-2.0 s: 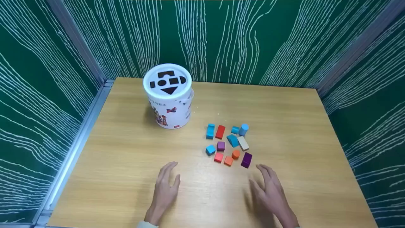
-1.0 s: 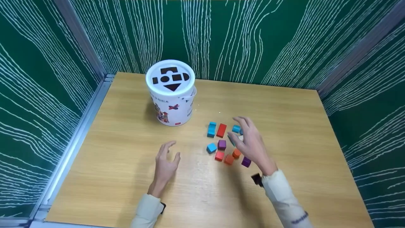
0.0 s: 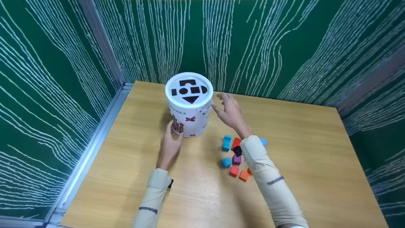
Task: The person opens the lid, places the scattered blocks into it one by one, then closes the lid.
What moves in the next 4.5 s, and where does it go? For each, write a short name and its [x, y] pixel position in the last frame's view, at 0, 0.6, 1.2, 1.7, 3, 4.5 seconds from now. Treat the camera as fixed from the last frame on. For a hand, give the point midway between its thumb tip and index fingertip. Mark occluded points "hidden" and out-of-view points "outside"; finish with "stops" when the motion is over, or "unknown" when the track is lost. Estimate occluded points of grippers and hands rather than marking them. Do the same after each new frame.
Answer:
white toy bucket: [190, 113] [190, 113] [190, 113] [190, 114] [189, 114] [189, 166]
white shape-sorter lid: [189, 90] [189, 90] [189, 90] [189, 90] [187, 90] [186, 138]
left hand: [186, 125] [186, 119] [187, 120] [187, 119] [188, 118] [181, 164]
right hand: [222, 99] [219, 97] [219, 95] [223, 92] [197, 74] [192, 124]

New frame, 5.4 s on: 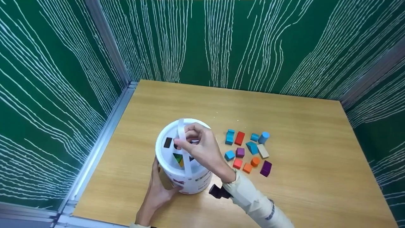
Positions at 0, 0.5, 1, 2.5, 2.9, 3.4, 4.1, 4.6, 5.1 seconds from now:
white toy bucket: [188, 170] [186, 170] [186, 170] [188, 169] [187, 169] [185, 169] [185, 167] [186, 165] [186, 161]
white shape-sorter lid: [184, 145] [183, 147] [184, 148] [185, 149] [185, 148] [183, 150] [183, 149] [184, 149] [191, 135]
left hand: [178, 168] [176, 169] [175, 166] [173, 163] [173, 161] [172, 163] [170, 159] stops
right hand: [186, 136] [187, 140] [212, 137] [215, 160] [213, 163] [213, 165] [213, 167] [215, 164] [225, 156]

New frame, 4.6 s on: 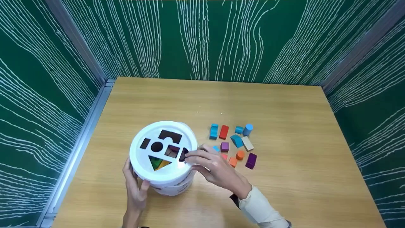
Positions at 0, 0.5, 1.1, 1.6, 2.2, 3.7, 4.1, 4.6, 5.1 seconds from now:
white shape-sorter lid: [164, 150] [169, 135] [241, 106] [276, 119] [292, 150] [283, 192] stops
right hand: [196, 164] [205, 156] [262, 137] [299, 145] [326, 167] [319, 199] [317, 200] [305, 182] [288, 170]

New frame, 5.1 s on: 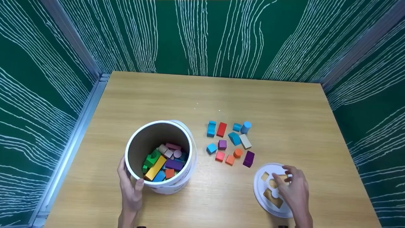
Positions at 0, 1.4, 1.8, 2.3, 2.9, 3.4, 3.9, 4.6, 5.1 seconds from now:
purple rectangular block: [249, 159] [249, 159] [248, 160] [249, 160] [250, 157] [252, 151] [243, 143] [213, 132] [193, 133]
right hand: [286, 169] [254, 156] [251, 159] [252, 159] [255, 159] [257, 152] [249, 147] [221, 140] [202, 142]

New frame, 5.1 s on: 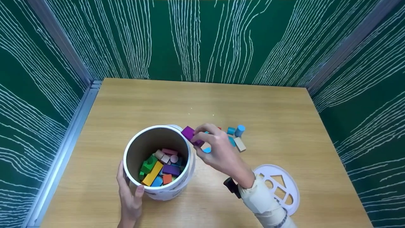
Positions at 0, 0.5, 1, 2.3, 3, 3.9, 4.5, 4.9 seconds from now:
purple rectangular block: [192, 136] [174, 143] [167, 150] hidden hidden hidden hidden hidden
right hand: [201, 145] [182, 152] [176, 157] [172, 158] [179, 155] [200, 151] [210, 151] [218, 152]

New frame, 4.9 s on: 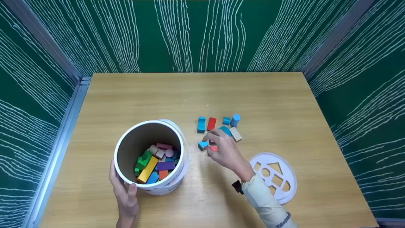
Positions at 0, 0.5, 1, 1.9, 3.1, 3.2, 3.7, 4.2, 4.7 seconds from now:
orange cylinder block: [229, 146] [229, 146] [229, 146] [229, 146] [233, 145] [233, 146] [235, 143] [236, 141] [235, 137]
right hand: [213, 144] [220, 143] [227, 143] [235, 144] [236, 145] [236, 145] [238, 143] [240, 141] [238, 137]

